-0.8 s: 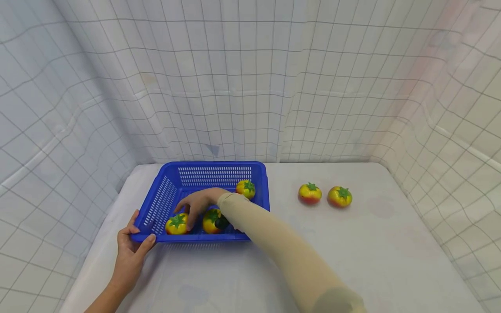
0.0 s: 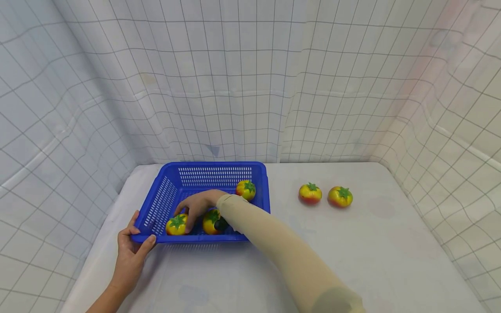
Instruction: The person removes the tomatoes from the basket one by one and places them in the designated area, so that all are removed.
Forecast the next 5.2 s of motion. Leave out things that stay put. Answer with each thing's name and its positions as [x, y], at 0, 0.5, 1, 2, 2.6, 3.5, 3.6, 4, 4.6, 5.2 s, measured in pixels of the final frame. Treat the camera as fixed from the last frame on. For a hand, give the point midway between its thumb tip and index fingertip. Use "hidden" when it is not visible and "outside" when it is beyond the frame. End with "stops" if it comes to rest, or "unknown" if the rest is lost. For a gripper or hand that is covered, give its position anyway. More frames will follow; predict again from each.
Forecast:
yellow-red tomato with green stem: [179, 225] [178, 225] [182, 216] [212, 190] [244, 179] [289, 173] [294, 173] [314, 172] [348, 178] [368, 187]
right hand: [173, 224] [172, 225] [176, 216] [206, 189] [237, 177] [282, 171] [287, 172] [308, 172] [340, 177] [359, 186]

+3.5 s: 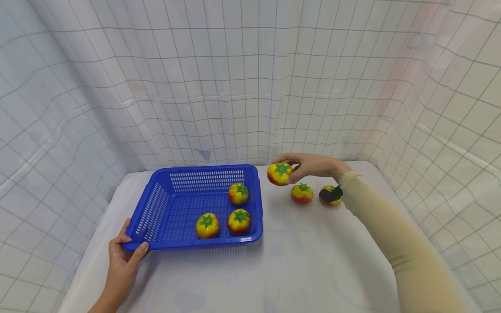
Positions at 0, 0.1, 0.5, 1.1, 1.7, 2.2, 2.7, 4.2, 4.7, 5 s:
yellow-red tomato with green stem: [279, 174] [285, 174] [304, 172] [337, 176] [356, 184] [358, 190] stops
right hand: [273, 173] [278, 173] [299, 173] [330, 176] [349, 184] [351, 189] [351, 192] [351, 192] [356, 192] [361, 189]

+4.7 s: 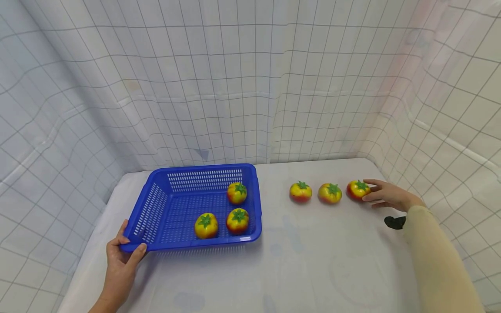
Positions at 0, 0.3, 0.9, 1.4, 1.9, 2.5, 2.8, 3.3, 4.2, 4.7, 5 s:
right hand: [355, 190] [360, 187] [360, 168] [328, 161] [295, 165] [246, 176] [231, 182] [208, 190] [196, 203] [199, 211] [200, 216]

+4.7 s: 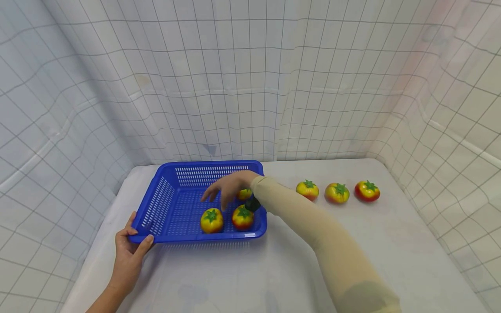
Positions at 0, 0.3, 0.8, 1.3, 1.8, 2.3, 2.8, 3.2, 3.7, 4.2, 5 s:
yellow-red tomato with green stem: [212, 221] [212, 221] [212, 221] [212, 221] [212, 221] [211, 220] [210, 221] [209, 222] [209, 223] [208, 218] [222, 191]
right hand: [205, 206] [206, 210] [206, 214] [205, 218] [204, 220] [203, 220] [202, 221] [202, 222] [201, 222] [201, 217] [214, 189]

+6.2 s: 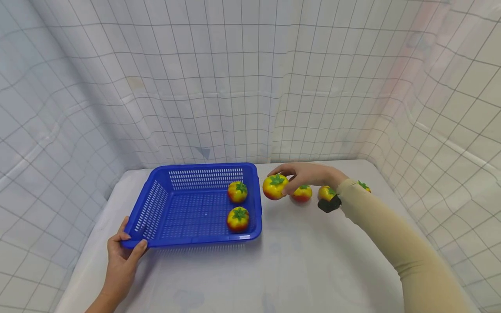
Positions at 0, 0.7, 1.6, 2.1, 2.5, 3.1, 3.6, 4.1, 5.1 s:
yellow-red tomato with green stem: [276, 187] [293, 204] [303, 219] [305, 221] stops
right hand: [268, 185] [285, 202] [296, 217] [297, 219] [297, 219] [298, 218] [299, 219] [302, 219] [313, 202]

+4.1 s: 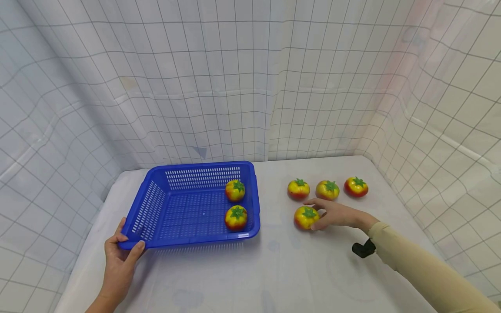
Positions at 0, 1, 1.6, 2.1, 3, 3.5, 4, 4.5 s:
right hand: [300, 216] [311, 199] [289, 186] [268, 180] [238, 183] [230, 185] [223, 193] [223, 199]

